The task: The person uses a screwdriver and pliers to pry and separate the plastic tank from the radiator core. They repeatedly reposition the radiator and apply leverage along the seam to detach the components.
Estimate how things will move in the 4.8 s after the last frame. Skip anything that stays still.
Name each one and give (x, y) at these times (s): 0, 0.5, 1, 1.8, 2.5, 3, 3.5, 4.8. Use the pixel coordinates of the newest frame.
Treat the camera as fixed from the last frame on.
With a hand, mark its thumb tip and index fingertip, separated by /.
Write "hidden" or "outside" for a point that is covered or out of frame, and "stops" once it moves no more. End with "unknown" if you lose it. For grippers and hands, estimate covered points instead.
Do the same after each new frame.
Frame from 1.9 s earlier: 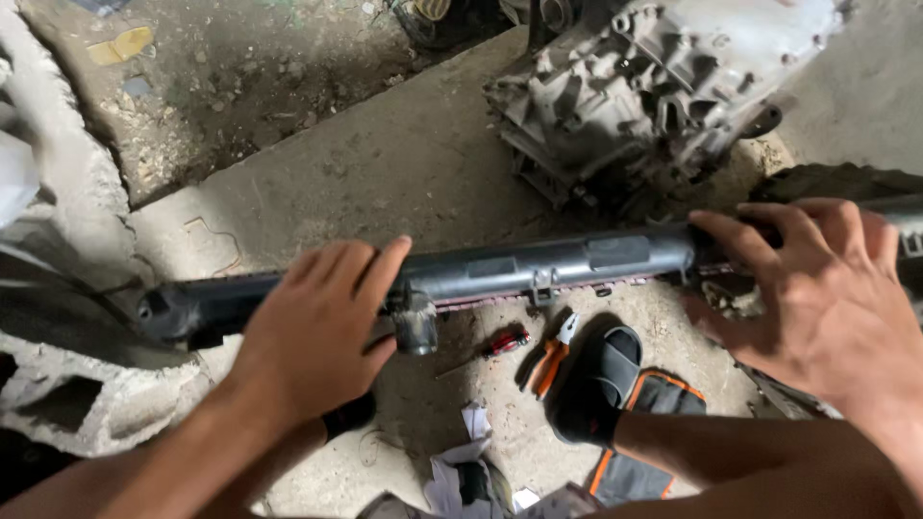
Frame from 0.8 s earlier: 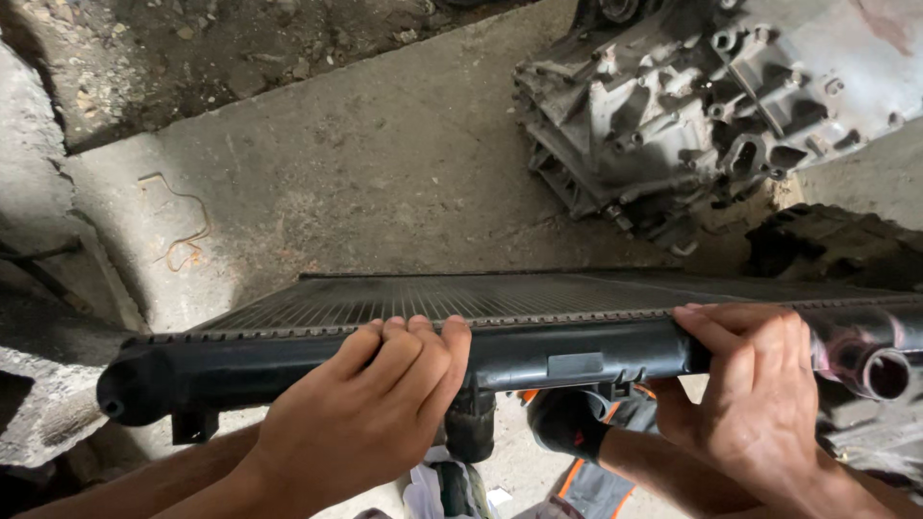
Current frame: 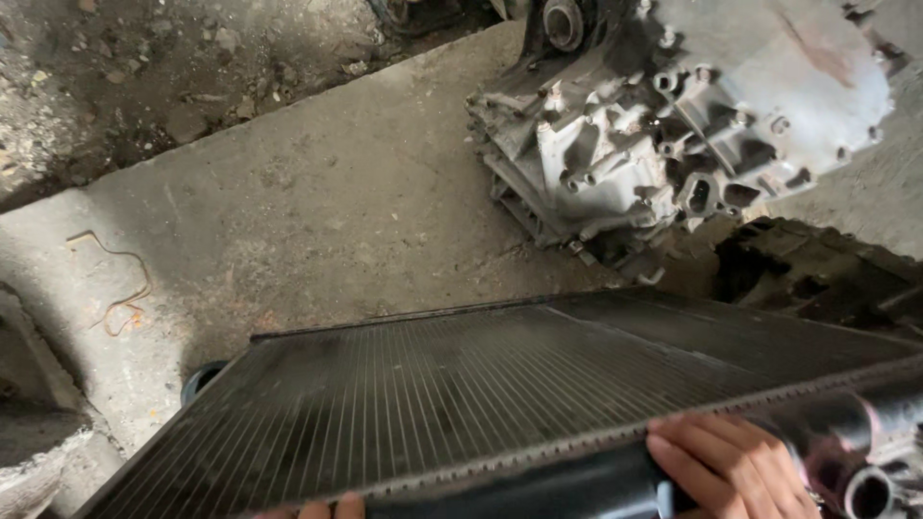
car radiator with black plastic tank: (526, 396) (505, 406) (492, 400) (527, 431) (585, 450) (524, 463) (500, 491) (523, 385)
orange-handled pliers: (510, 445) (510, 445) (510, 445) (510, 445) (525, 467) (519, 444) (515, 452) (787, 419)
right hand: (665, 485)/(662, 439) (684, 493)/(665, 474) outside/(669, 482) (644, 479)/(667, 418) (522, 448)/(540, 435) (466, 445)/(541, 396) (479, 421)/(496, 428) (697, 411)/(709, 397)

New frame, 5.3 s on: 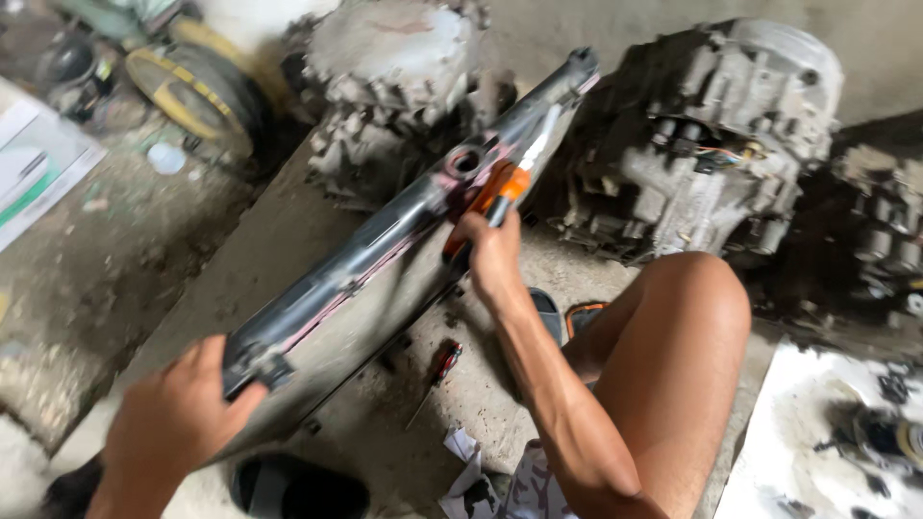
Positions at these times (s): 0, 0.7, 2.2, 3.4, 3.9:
car radiator with black plastic tank: (378, 288) (396, 264) (366, 245) (359, 244) (369, 240)
orange-handled pliers: (508, 185) (481, 292) (367, 333) (378, 330) (404, 318)
left hand: (265, 380)/(220, 346) (299, 381)/(270, 315) (257, 337)/(234, 289) (255, 332)/(225, 277) (257, 339)/(235, 287)
right hand: (464, 220)/(466, 207) (450, 303)/(448, 290) (347, 342)/(353, 334) (356, 339)/(352, 330) (365, 312)/(365, 307)

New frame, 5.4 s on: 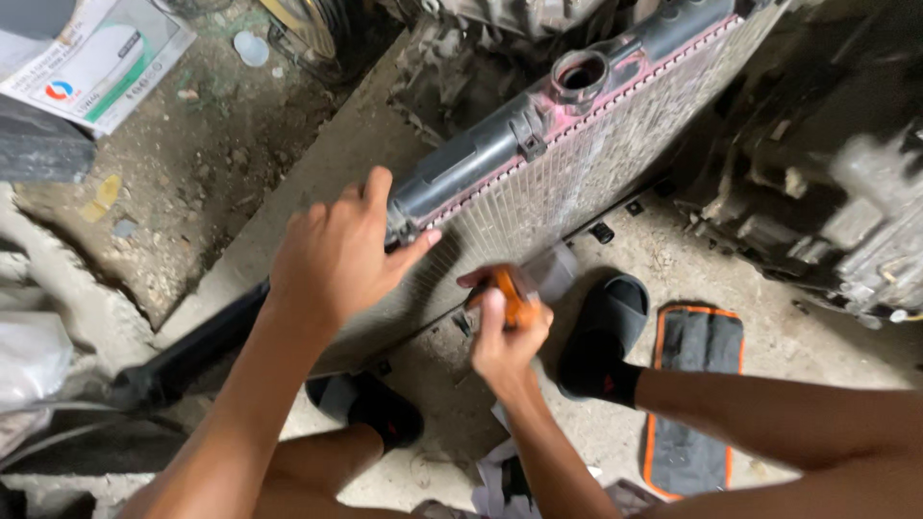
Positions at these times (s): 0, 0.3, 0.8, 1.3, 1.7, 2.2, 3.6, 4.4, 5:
car radiator with black plastic tank: (483, 216) (492, 207) (496, 201) (497, 202) (496, 205) (493, 209) (496, 206) (505, 196) (492, 221)
orange-handled pliers: (516, 294) (515, 300) (521, 289) (527, 283) (500, 245) (499, 250) (560, 274) (570, 263) (671, 288)
left hand: (429, 237)/(374, 196) (429, 235)/(383, 193) (430, 235)/(383, 192) (430, 237)/(383, 198) (430, 230)/(382, 189) (433, 227)/(383, 193) (428, 236)/(387, 187) (438, 234)/(388, 169) (441, 263)/(388, 246)
right hand: (494, 288)/(474, 281) (483, 280)/(470, 276) (490, 268)/(480, 263) (492, 258)/(479, 260) (470, 250)/(482, 267) (471, 254)/(486, 265) (519, 259)/(507, 264) (523, 242)/(516, 240) (645, 268)/(627, 260)

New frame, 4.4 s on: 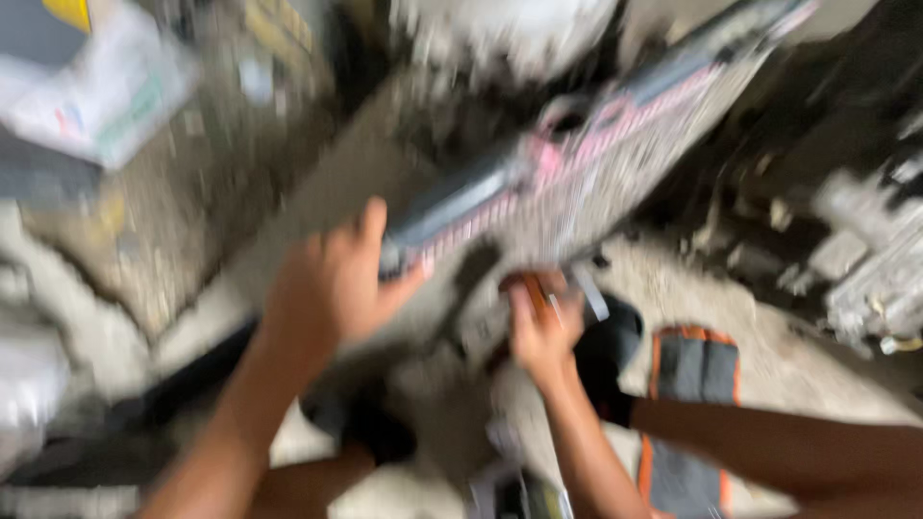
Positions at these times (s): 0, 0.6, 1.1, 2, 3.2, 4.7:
car radiator with black plastic tank: (490, 234) (477, 259) (480, 250) (474, 249) (475, 250) (463, 267)
orange-handled pliers: (555, 298) (651, 327) (604, 305) (507, 324) (527, 307) (494, 338)
left hand: (426, 271)/(377, 208) (428, 299)/(376, 282) (432, 294)/(385, 266) (433, 280)/(379, 259) (426, 279)/(380, 220) (392, 302)/(377, 222)
right hand: (509, 277)/(503, 275) (626, 307)/(609, 297) (583, 289)/(569, 286) (469, 319)/(468, 322) (490, 299)/(489, 317) (450, 328)/(455, 338)

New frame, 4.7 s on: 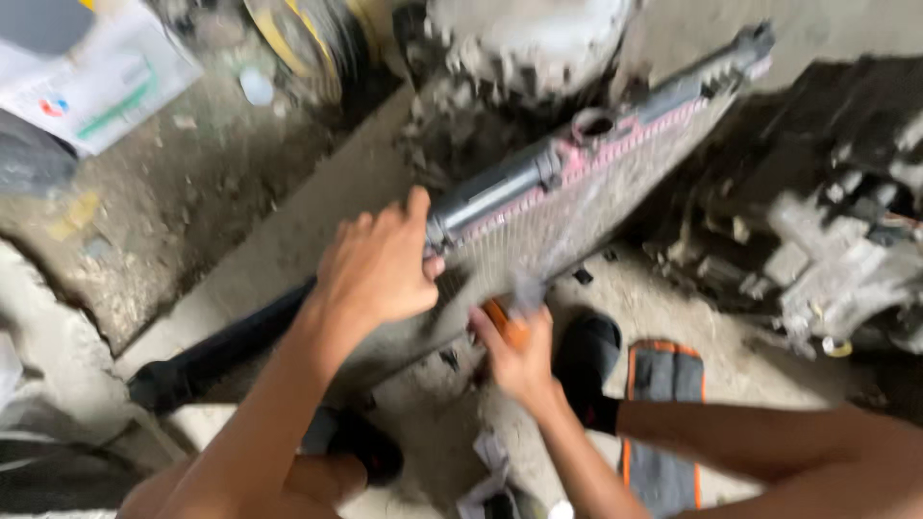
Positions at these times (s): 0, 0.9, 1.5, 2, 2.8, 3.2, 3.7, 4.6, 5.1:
car radiator with black plastic tank: (490, 248) (483, 255) (470, 260) (471, 280) (470, 281) (478, 281) (488, 275) (484, 277) (480, 273)
orange-handled pliers: (511, 317) (468, 304) (473, 364) (497, 412) (505, 385) (486, 326) (486, 320) (491, 349) (481, 356)
left hand: (425, 276)/(416, 204) (407, 271)/(408, 219) (412, 239)/(425, 252) (393, 253)/(403, 251) (409, 274)/(386, 257) (400, 275)/(384, 255) (403, 269)/(383, 251) (402, 266)/(380, 256) (403, 262)/(378, 237)
right hand: (472, 306)/(474, 317) (431, 305)/(433, 332) (462, 397)/(455, 369) (511, 462)/(507, 432) (468, 362)/(468, 357) (470, 335)/(478, 331) (480, 333)/(481, 328) (454, 340)/(453, 333) (440, 351)/(434, 341)

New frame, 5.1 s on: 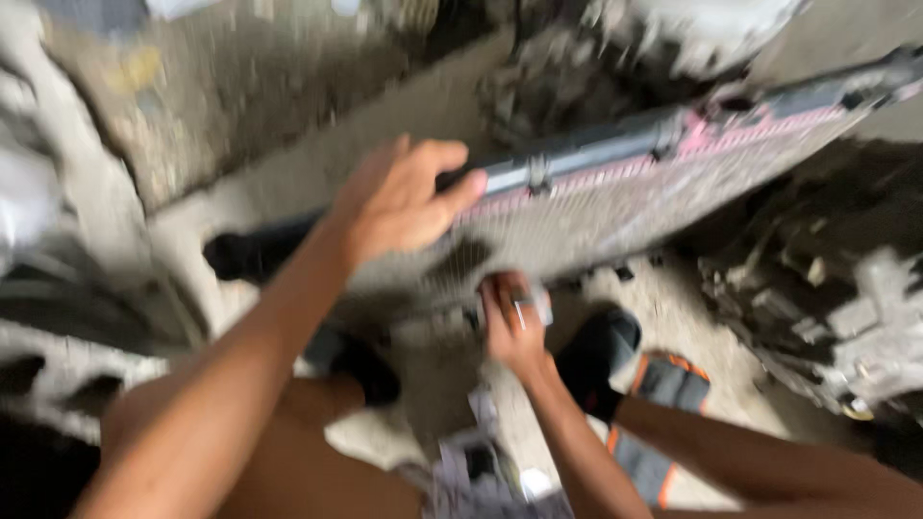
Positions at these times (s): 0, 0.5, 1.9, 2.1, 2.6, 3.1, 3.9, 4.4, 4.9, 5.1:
car radiator with black plastic tank: (555, 216) (551, 217) (555, 203) (548, 202) (532, 224) (519, 240) (516, 226) (521, 229) (517, 231) (510, 227)
orange-handled pliers: (522, 303) (503, 302) (470, 300) (470, 292) (488, 348) (448, 309) (463, 317) (461, 326) (464, 318) (455, 327)
left hand: (484, 180)/(459, 151) (477, 161)/(451, 185) (481, 150)/(466, 163) (472, 143)/(452, 175) (451, 164)/(407, 217) (410, 209)/(416, 199) (406, 200)/(415, 193) (402, 205)/(414, 193) (404, 206)/(407, 208) (409, 203)/(416, 191)
right hand: (482, 287)/(479, 275) (466, 283)/(461, 282) (441, 274)/(435, 269) (431, 274)/(430, 270) (461, 355)/(465, 369) (431, 311)/(441, 303) (445, 305)/(446, 293) (445, 308)/(443, 294) (444, 303)/(446, 298) (429, 312)/(430, 309)

